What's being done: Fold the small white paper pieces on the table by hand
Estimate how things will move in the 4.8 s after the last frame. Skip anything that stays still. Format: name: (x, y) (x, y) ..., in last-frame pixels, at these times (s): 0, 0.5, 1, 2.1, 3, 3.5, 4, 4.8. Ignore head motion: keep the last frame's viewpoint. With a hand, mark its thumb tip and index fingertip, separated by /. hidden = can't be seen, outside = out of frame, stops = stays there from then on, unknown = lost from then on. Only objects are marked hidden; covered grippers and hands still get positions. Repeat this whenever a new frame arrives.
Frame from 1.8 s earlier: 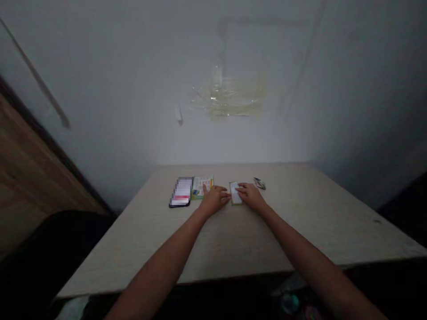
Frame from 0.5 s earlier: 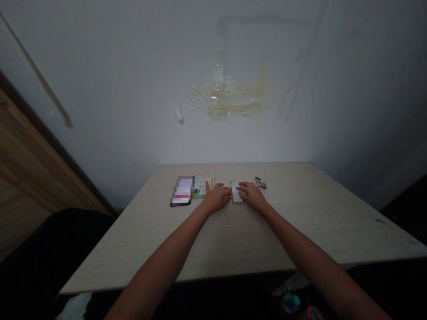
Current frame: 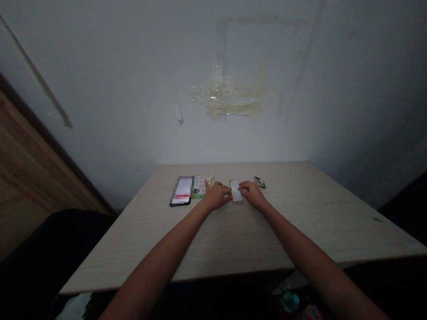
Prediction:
right hand: (239, 190)/(237, 190) (241, 193)/(238, 190) (242, 198)/(237, 191) (244, 195)/(241, 196) (241, 189)/(239, 187) stops

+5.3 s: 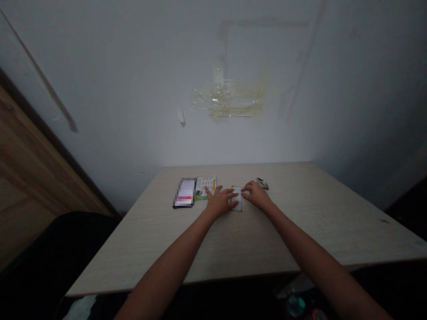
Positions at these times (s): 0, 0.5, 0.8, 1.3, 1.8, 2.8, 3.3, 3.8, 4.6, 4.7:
right hand: (243, 194)/(241, 191) (243, 199)/(241, 191) (240, 195)/(241, 190) (240, 201)/(239, 191) (241, 206)/(239, 191) (244, 191)/(239, 188) (244, 190)/(238, 186) (242, 190)/(239, 185) (239, 192)/(239, 188) (239, 193)/(239, 188)

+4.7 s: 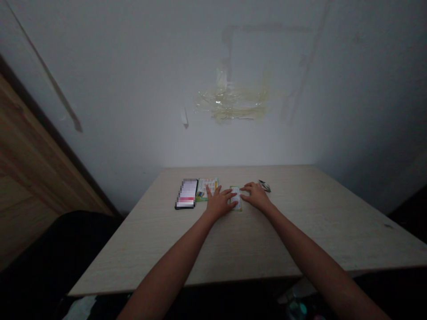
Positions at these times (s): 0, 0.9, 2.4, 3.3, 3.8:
right hand: (241, 195)/(241, 190) (241, 209)/(241, 191) (241, 193)/(241, 193) stops

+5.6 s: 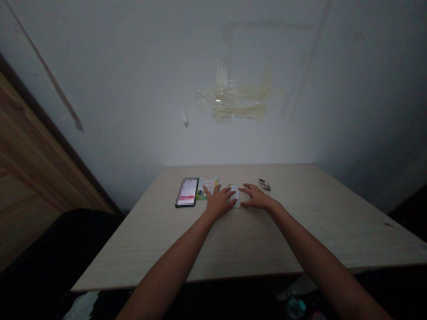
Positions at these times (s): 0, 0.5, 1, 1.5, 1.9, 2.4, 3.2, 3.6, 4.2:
right hand: (242, 206)/(239, 189) (242, 210)/(239, 189) (245, 197)/(241, 197) (243, 193)/(240, 192) (242, 190)/(239, 188) (241, 189)/(238, 185) (240, 192)/(239, 188) (240, 198)/(238, 189) (241, 206)/(239, 190)

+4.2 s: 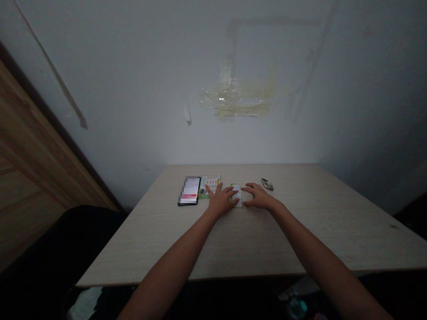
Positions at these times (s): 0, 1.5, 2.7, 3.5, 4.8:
right hand: (244, 205)/(242, 189) (245, 193)/(244, 194) (243, 188)/(241, 184) (243, 192)/(242, 185) (244, 209)/(242, 189)

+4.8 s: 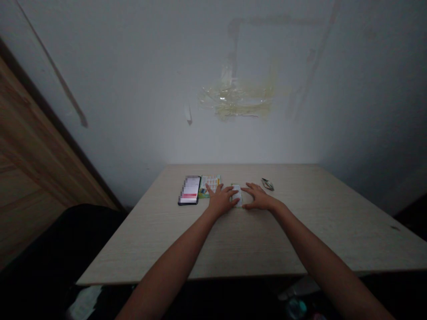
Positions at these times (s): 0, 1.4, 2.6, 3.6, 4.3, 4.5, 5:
left hand: (239, 199)/(239, 192) (239, 199)/(239, 192) (236, 196)/(238, 191) (236, 198)/(236, 192) (236, 195)/(236, 193) (236, 196)/(236, 186) (235, 196)/(230, 181)
right hand: (244, 209)/(242, 189) (245, 191)/(243, 191) (243, 197)/(241, 191) (243, 198)/(240, 194) (241, 196)/(240, 194) (244, 191)/(241, 187) (250, 191)/(247, 178)

